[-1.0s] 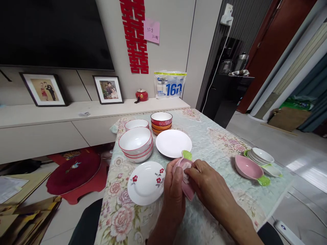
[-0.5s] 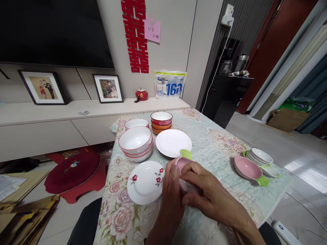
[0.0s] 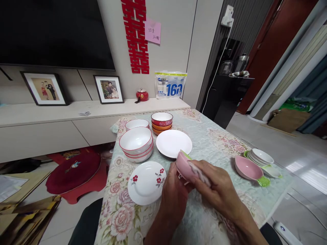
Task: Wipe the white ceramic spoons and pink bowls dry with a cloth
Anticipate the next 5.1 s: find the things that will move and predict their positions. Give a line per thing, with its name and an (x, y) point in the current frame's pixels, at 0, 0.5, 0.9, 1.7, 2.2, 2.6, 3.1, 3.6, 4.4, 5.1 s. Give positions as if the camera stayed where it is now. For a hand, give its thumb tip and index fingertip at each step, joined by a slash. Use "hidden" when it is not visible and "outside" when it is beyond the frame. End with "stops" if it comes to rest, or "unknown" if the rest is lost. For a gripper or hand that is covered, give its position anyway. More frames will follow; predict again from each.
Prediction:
pink bowl with green leaf handle: (189, 171) (200, 168) (198, 169) (192, 164) (191, 173) (190, 173) (194, 164) (200, 174) (204, 171) (195, 167)
pale pink cloth: (201, 174) (224, 181) (210, 158) (186, 171) (191, 165) (198, 163) (209, 175) (217, 175) (217, 174) (209, 174)
left hand: (176, 161)/(187, 158) (185, 167)/(188, 168) (193, 172)/(194, 168) (199, 177)/(195, 162) (194, 174)/(195, 165) (194, 172)/(196, 171) (191, 173)/(189, 169) (194, 173)/(199, 172) (200, 181)/(202, 187) (193, 174)/(196, 174)
right hand: (193, 177)/(186, 165) (212, 157)/(203, 150) (209, 157)/(202, 151) (191, 170)/(184, 172) (196, 164)/(188, 161) (196, 167)/(189, 163) (207, 152)/(202, 150) (206, 160)/(205, 159) (214, 153)/(212, 153) (209, 156)/(207, 157)

